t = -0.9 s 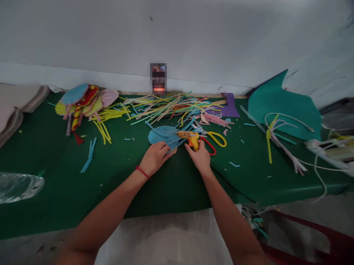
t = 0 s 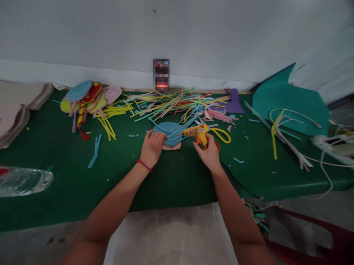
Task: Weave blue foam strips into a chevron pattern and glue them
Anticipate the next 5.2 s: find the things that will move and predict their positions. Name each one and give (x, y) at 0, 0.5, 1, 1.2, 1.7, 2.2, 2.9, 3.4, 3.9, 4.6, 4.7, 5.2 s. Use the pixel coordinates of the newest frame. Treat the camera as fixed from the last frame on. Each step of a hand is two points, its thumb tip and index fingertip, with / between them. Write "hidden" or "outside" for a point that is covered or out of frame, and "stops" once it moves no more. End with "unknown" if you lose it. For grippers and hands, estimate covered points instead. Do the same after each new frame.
yellow hot glue gun: (199, 133) (193, 139) (194, 138) (195, 138) (198, 138) (202, 137) (178, 133) (176, 133) (178, 134) (175, 133) (177, 134) (182, 137)
left hand: (166, 139)/(166, 141) (164, 139)/(165, 139) (164, 140)/(165, 140) (164, 140)/(165, 140) (164, 140)/(165, 140) (164, 140)/(165, 140) (154, 132)/(154, 132) stops
right hand: (194, 143)/(203, 134) (195, 149)/(197, 140) (196, 149)/(198, 141) (198, 148)/(199, 141) (199, 148)/(203, 140) (203, 147)/(206, 140) (179, 143)/(181, 137) (177, 144)/(179, 138) (177, 145)/(180, 138) (176, 144)/(177, 137) (176, 145)/(178, 138) (183, 149)/(184, 142)

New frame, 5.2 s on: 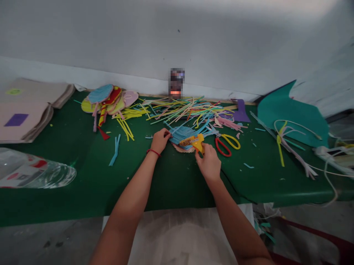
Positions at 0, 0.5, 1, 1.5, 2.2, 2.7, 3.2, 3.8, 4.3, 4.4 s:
yellow hot glue gun: (195, 141) (199, 143) (203, 146) (207, 148) (234, 141) (240, 135) (241, 139) stops
blue chevron woven piece: (182, 137) (182, 137) (183, 137) (183, 138) (184, 138) (190, 135) (187, 133) (184, 133) (184, 136) (184, 136)
long blue strip: hidden hidden hidden hidden hidden (193, 131) (206, 136) stops
left hand: (170, 135)/(171, 135) (170, 135)/(171, 135) (170, 135)/(171, 135) (170, 135)/(171, 135) (170, 135)/(171, 135) (187, 136)/(188, 138) (186, 150)/(190, 150) (175, 145)/(180, 134) (185, 159)/(180, 143) (185, 159)/(180, 143)
right hand: (199, 152)/(200, 145) (203, 154)/(204, 147) (207, 157)/(209, 150) (210, 158)/(212, 151) (231, 148)/(240, 145) (231, 128)/(229, 130) (206, 132)/(203, 139) (204, 134)/(203, 140) stops

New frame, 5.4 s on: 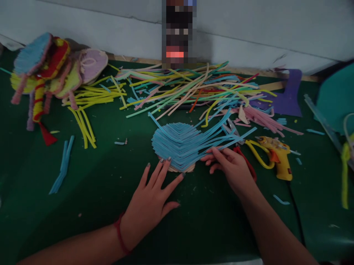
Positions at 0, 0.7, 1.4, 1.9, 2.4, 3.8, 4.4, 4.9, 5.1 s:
left hand: (181, 201)/(182, 175) (186, 169)/(182, 168) (180, 166)/(180, 168) (181, 167)/(180, 168) (181, 166)/(184, 155) (175, 185)/(177, 162) (178, 193)/(172, 166) (176, 187)/(171, 160) (175, 185)/(170, 159)
right hand: (211, 149)/(208, 154) (211, 149)/(206, 154) (210, 149)/(206, 154) (208, 151)/(211, 159) (195, 161)/(191, 161) (173, 183)/(175, 154) (174, 179)/(178, 150) (175, 179)/(172, 156) (173, 181)/(171, 157)

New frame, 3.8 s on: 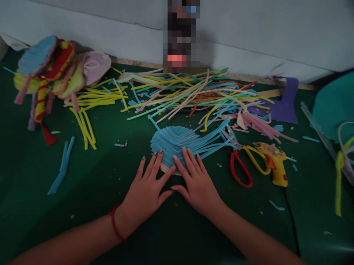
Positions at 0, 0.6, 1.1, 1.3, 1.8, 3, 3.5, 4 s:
left hand: (173, 188)/(176, 165) (176, 196)/(171, 169) (174, 190)/(170, 163) (173, 188)/(169, 162) (176, 191)/(177, 166) (149, 157)/(148, 151) (149, 151)/(149, 149) (159, 147)/(155, 147)
right hand: (171, 186)/(173, 157) (173, 182)/(177, 154) (173, 182)/(171, 159) (171, 184)/(170, 160) (179, 177)/(192, 150) (228, 154)/(232, 158) (235, 164)/(239, 159) (233, 162)/(233, 158)

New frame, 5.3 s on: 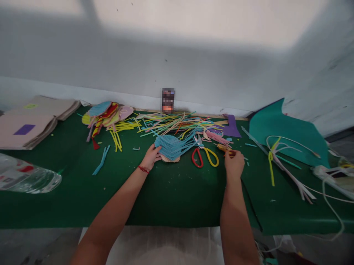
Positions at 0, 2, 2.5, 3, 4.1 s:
blue chevron woven piece: (169, 147) (158, 133) (162, 134) (165, 134) (167, 135)
red and yellow scissors: (202, 152) (197, 156) (192, 158) stops
left hand: (164, 146)/(162, 145) (153, 138)/(152, 135) (156, 140)/(155, 135) (159, 141)/(158, 135) (163, 143)/(161, 138)
right hand: (227, 152)/(229, 152) (191, 155)/(196, 160) (186, 159)/(187, 162) (187, 157)/(187, 160) (184, 155)/(187, 160)

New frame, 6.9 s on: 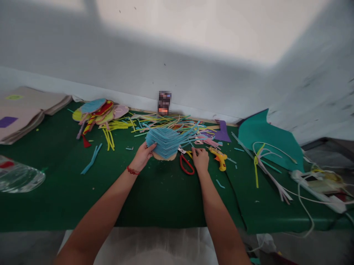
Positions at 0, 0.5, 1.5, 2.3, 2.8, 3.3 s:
blue chevron woven piece: (163, 143) (160, 141) (157, 140) (161, 142) (159, 140) (156, 139)
short blue strip: (192, 145) (183, 153) (163, 171) (163, 171) (163, 171) (166, 171)
short blue strip: hidden hidden (187, 162) (180, 155) (193, 156) (175, 182)
left hand: (156, 144)/(157, 140) (153, 142)/(153, 139) (152, 142)/(151, 139) (154, 143)/(154, 140) (151, 141)/(152, 139) (150, 140)/(149, 138)
right hand: (194, 148)/(194, 150) (195, 148)/(193, 147) (187, 154)/(187, 148) (183, 142)/(176, 146) (176, 153)/(176, 165) (171, 173)/(171, 173)

